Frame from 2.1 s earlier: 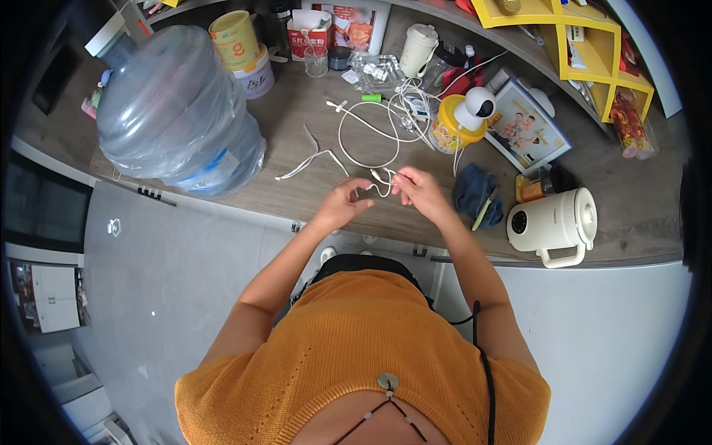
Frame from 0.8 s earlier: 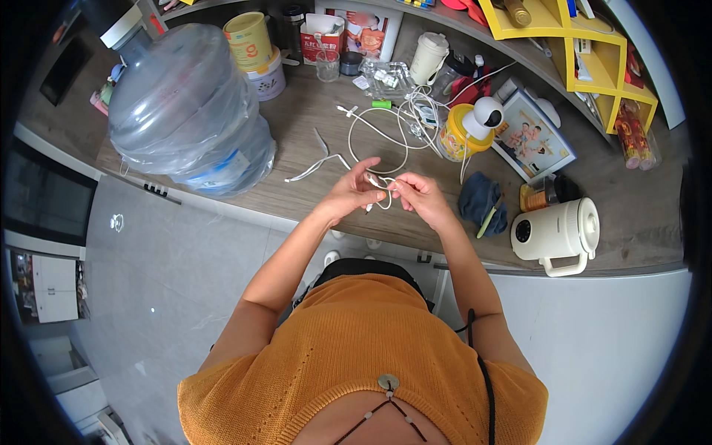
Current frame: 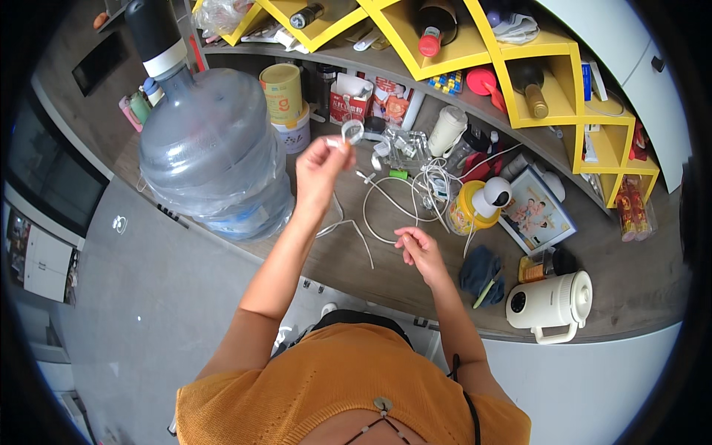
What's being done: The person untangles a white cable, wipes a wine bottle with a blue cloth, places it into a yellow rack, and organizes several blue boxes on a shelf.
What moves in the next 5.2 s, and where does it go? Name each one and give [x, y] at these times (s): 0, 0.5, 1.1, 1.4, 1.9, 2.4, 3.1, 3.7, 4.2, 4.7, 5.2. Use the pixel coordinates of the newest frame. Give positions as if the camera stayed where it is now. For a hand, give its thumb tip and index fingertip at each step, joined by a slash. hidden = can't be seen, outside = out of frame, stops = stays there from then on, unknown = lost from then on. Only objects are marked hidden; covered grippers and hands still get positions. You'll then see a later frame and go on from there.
short white cable: [352, 132] [350, 49] [377, 57] [385, 51] [387, 64] [387, 64] [390, 52] hidden hidden [374, 46] [374, 46]
left hand: [345, 145]/[350, 143] [329, 53]/[332, 49] [371, 58]/[365, 53] [386, 55]/[380, 49] [386, 60]/[378, 53] [382, 60]/[377, 52] [382, 56]/[381, 50] [345, 132]/[348, 127] [320, 236]/[319, 224] [337, 239]/[338, 229] [381, 244]/[383, 235]
right hand: [403, 237]/[396, 234] [415, 245]/[408, 242] [413, 252]/[407, 247] [416, 242]/[411, 238] [384, 139]/[379, 129] [370, 115]/[367, 100] [391, 86]/[402, 66] [406, 183]/[398, 173] [382, 259]/[382, 256] [438, 290]/[439, 284] [473, 274]/[488, 257]

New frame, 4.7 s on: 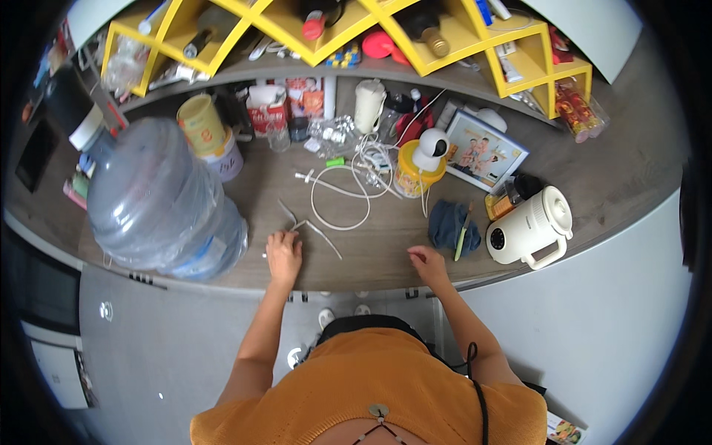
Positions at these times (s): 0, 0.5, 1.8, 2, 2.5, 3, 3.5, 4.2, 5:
blue cloth: [452, 227] [454, 224] [465, 224] [452, 226] [450, 227] [457, 225] [474, 203] [458, 218] [464, 229]
left hand: [298, 244]/[295, 235] [339, 233]/[338, 224] [378, 236]/[376, 227] [372, 236]/[372, 226] [383, 245]/[383, 236] [383, 239]/[382, 230] [383, 237]/[382, 228] [387, 199]/[387, 190] [359, 213]/[357, 208]
right hand: [412, 257]/[412, 251] [442, 229]/[450, 208] [470, 201]/[469, 188] [451, 217]/[454, 203] [444, 236]/[443, 218] [460, 216]/[458, 201] [480, 200]/[480, 181] [467, 215]/[459, 198] [439, 35]/[417, 42]

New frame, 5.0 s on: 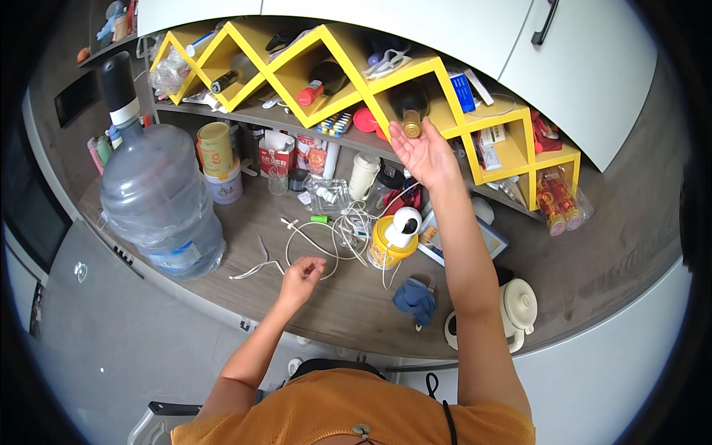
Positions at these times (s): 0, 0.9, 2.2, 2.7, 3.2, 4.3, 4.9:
dark wine bottle with gold foil: [411, 108] [411, 107] [418, 168] [410, 239] [367, 292] [363, 280] [358, 279]
left hand: [321, 267]/[322, 263] [312, 276]/[314, 270] [335, 274]/[337, 269] [345, 222]/[350, 207] [324, 265]/[331, 263] [348, 298]/[345, 276] [357, 290]/[349, 262]
right hand: [426, 117]/[405, 122] [407, 109]/[408, 117] [419, 231]/[411, 221] [429, 335]/[424, 309] [412, 336]/[411, 324] [388, 271]/[391, 266] [364, 255]/[378, 256]

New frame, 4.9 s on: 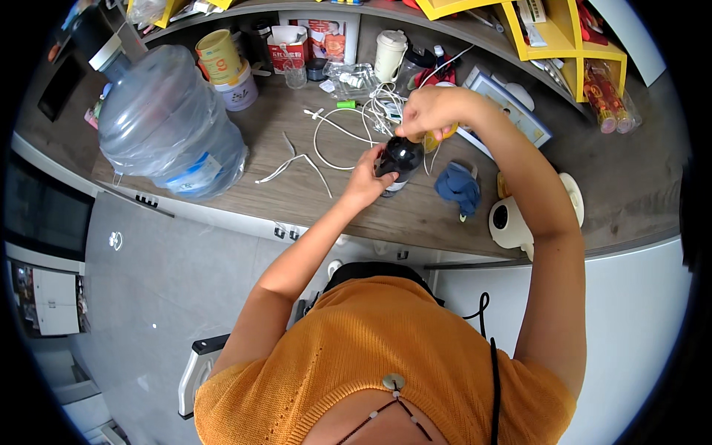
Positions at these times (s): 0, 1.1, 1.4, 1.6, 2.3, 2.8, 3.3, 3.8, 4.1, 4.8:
blue cloth: [457, 188] [453, 163] [448, 135] [424, 121] [429, 168] [411, 190] [402, 166] [416, 175] [399, 194] [408, 190]
left hand: [397, 176]/[385, 145] [400, 151]/[397, 130] [399, 150]/[398, 133] [400, 152]/[399, 135] [404, 138]/[403, 113] [420, 128]/[427, 106] [411, 131]/[425, 108] [409, 130]/[418, 105] [407, 127]/[416, 105] [421, 138]/[412, 112]
right hand: [404, 132]/[419, 134] [467, 162]/[473, 149] [450, 122]/[455, 97] [421, 119]/[426, 86] [432, 163]/[439, 141] [417, 187]/[424, 169] [404, 184]/[407, 166] [423, 170]/[433, 154] [407, 181]/[414, 163] [416, 176]/[426, 156]

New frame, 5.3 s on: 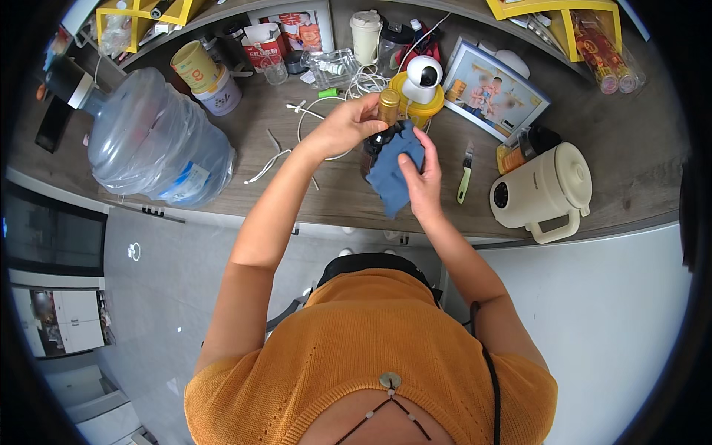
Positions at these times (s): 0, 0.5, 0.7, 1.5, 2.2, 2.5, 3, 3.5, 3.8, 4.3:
blue cloth: [395, 170] [388, 187] [391, 168] [381, 177] [373, 172] [376, 167] [385, 191] [391, 190] [392, 190] [403, 202]
dark wine bottle with gold foil: [380, 139] [383, 143] [376, 143] [377, 140] [373, 140] [369, 139] [366, 151] [370, 145] [371, 153] [354, 156]
left hand: [386, 129]/[397, 101] [392, 128]/[383, 102] [385, 126]/[388, 104] [391, 129]/[377, 111] [383, 125]/[377, 112] [383, 124]/[368, 106] [376, 123]/[371, 105] [389, 125]/[377, 103] [382, 114]/[375, 120] [342, 110]/[338, 121]
right hand: [401, 156]/[415, 133] [398, 166]/[407, 145] [393, 157]/[405, 133] [390, 161]/[406, 138] [381, 155]/[402, 127] [375, 160]/[399, 127] [388, 173]/[387, 149] [385, 178]/[383, 157] [395, 173]/[388, 157] [401, 176]/[392, 178]

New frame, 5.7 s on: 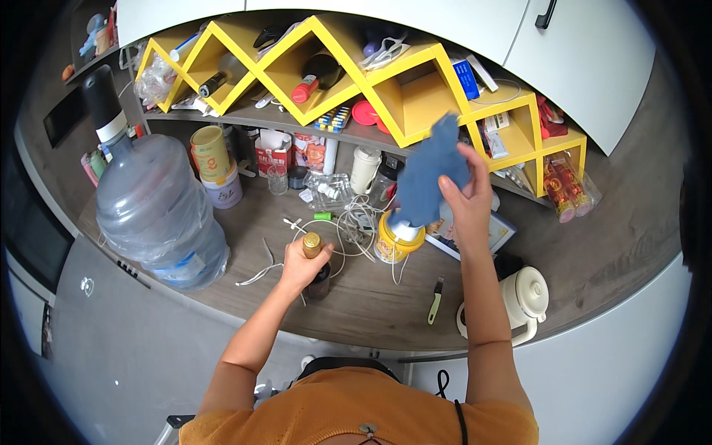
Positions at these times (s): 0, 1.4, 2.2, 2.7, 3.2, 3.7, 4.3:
blue cloth: [432, 172] [401, 116] [401, 116] [401, 116] [404, 105] [411, 113] [411, 113]
knife with pale green handle: [436, 301] [434, 293] [464, 207] [428, 124] [409, 120] [451, 118] [444, 118]
left hand: [329, 247]/[320, 252] [316, 242]/[295, 209] [336, 144]/[336, 121] [341, 97]/[364, 72] stops
right hand: [435, 181]/[450, 148] [427, 300]/[443, 292] [470, 237]/[474, 216] [422, 140]/[428, 133] [407, 130]/[406, 120] [454, 135]/[453, 121] [447, 133]/[446, 132]

